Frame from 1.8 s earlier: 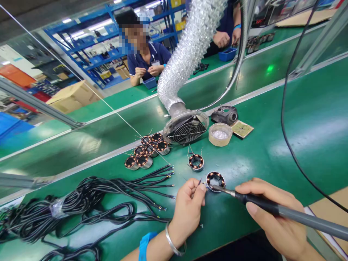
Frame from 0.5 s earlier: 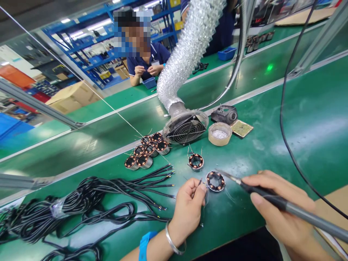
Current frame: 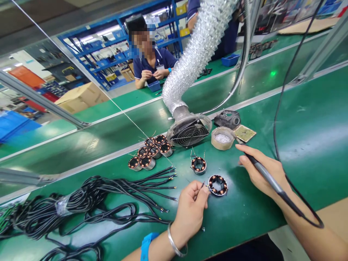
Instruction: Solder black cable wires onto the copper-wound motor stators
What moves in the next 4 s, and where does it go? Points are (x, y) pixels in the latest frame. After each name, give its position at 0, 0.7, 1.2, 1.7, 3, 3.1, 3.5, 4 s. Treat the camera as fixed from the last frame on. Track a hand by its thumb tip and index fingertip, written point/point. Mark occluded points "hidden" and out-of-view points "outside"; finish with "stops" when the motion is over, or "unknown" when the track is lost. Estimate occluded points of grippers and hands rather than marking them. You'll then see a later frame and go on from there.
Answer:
soldering iron: (260, 168) (231, 195) (227, 193) (222, 189) (225, 197) (223, 201) (231, 196) (246, 187)
copper-wound motor stator: (217, 186) (216, 185) (215, 186) (213, 186) hidden hidden (219, 198) (229, 215)
black cable: (197, 194) (196, 192) (202, 185) (201, 191) (198, 203) (200, 209) (197, 210) (185, 248)
thin solder wire: (122, 112) (121, 111) (121, 114) (121, 114) (125, 114) (120, 115) (130, 109) (135, 105)
left hand: (210, 184)/(206, 196) (213, 188)/(207, 196) (208, 183)/(204, 189) (203, 185)/(202, 194) (203, 199)/(208, 208) (206, 207)/(213, 209) (191, 220)/(206, 201) (191, 167)/(197, 167)
right hand: (240, 157)/(235, 147) (218, 188)/(210, 183) (215, 187)/(207, 183) (211, 187)/(201, 178) (215, 194)/(204, 188) (214, 194)/(205, 190) (219, 193)/(213, 184) (225, 194)/(225, 179)

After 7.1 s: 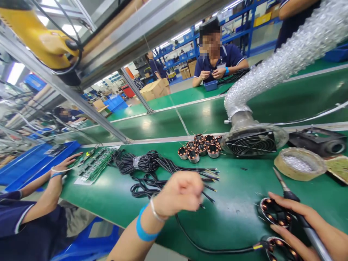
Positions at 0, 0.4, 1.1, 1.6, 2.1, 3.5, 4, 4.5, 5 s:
soldering iron: hidden (318, 222) (312, 215) (305, 220) (303, 221) (331, 223) outside (339, 245) (338, 254)
black cable: (155, 190) (255, 210) (198, 190) (197, 190) (195, 191) (193, 186) stops
thin solder wire: (179, 116) (204, 101) (192, 99) (195, 102) (204, 102) (196, 105) (195, 106) (198, 107) (198, 107)
left hand: (198, 202)/(190, 196) (248, 214)/(241, 212) (266, 199)/(260, 207) (258, 195)/(250, 199) (261, 196)/(253, 206) (252, 188)/(245, 194) stops

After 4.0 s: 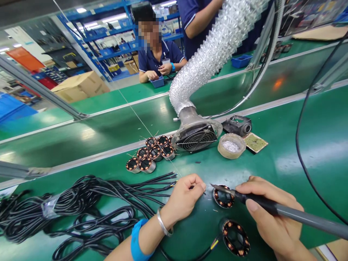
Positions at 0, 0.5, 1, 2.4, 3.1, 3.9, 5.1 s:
soldering iron: (272, 207) (264, 222) (265, 229) (268, 228) (274, 231) (284, 230) (236, 226)
black cable: (148, 210) (148, 209) (148, 209) (148, 209) (156, 215) (148, 217) (145, 237)
left hand: (205, 184)/(201, 192) (206, 184)/(202, 192) (207, 185)/(202, 192) (206, 185)/(202, 193) (220, 208)/(215, 217) (210, 205)/(201, 215) (216, 216)/(209, 222)
right hand: (246, 196)/(239, 192) (240, 209)/(230, 203) (241, 216)/(231, 207) (245, 215)/(234, 205) (260, 224)/(248, 215) (257, 217)/(244, 204) (225, 213)/(212, 221)

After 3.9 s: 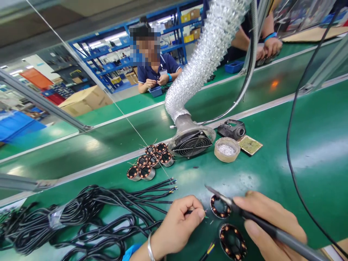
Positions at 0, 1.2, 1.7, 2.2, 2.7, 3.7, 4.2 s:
soldering iron: (269, 228) (229, 228) (281, 231) (281, 228) (290, 253) (284, 236) (235, 222)
black cable: (147, 223) (144, 242) (147, 238) stops
thin solder wire: (126, 117) (129, 120) (131, 123) stops
left hand: (206, 209)/(199, 220) (211, 219)/(206, 226) (213, 212)/(209, 219) (213, 209)/(209, 219) (212, 210)/(210, 217) (211, 209)/(209, 216) (211, 210)/(206, 220)
right hand: (247, 218)/(233, 206) (219, 216)/(206, 224) (254, 223)/(240, 212) (255, 222)/(245, 217) (263, 242)/(252, 240) (265, 225)/(251, 213) (216, 208)/(210, 213)

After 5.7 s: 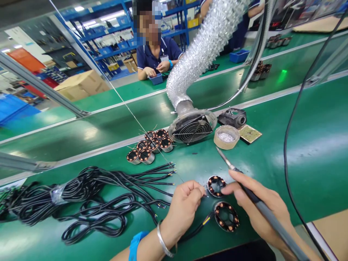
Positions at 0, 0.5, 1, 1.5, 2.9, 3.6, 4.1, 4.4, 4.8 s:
soldering iron: (256, 201) (231, 195) (232, 201) (274, 210) (288, 206) (248, 202) (235, 212) (233, 210) (235, 197)
right hand: (234, 191)/(226, 176) (214, 185)/(208, 181) (221, 193)/(207, 186) (246, 199)/(238, 194) (263, 195)/(264, 181) (225, 187)/(219, 182) (221, 200)/(210, 198) (217, 197)/(211, 198) (216, 188)/(212, 189)

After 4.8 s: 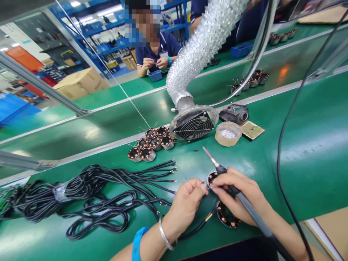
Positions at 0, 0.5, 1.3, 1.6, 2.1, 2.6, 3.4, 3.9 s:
soldering iron: (238, 194) (246, 191) (270, 207) (270, 216) (280, 210) (257, 164) (234, 188) (235, 187)
left hand: (210, 181)/(205, 194) (208, 174)/(204, 186) (205, 175)/(203, 186) (205, 175)/(202, 187) (206, 176)/(202, 187) (207, 176)/(204, 187) (212, 181)/(206, 185) (205, 177)/(202, 183)
right hand: (218, 185)/(214, 185) (227, 180)/(219, 172) (244, 197)/(235, 191) (244, 203)/(232, 195) (251, 196)/(242, 184) (241, 154)/(240, 141) (219, 179)/(210, 173) (219, 181)/(211, 173)

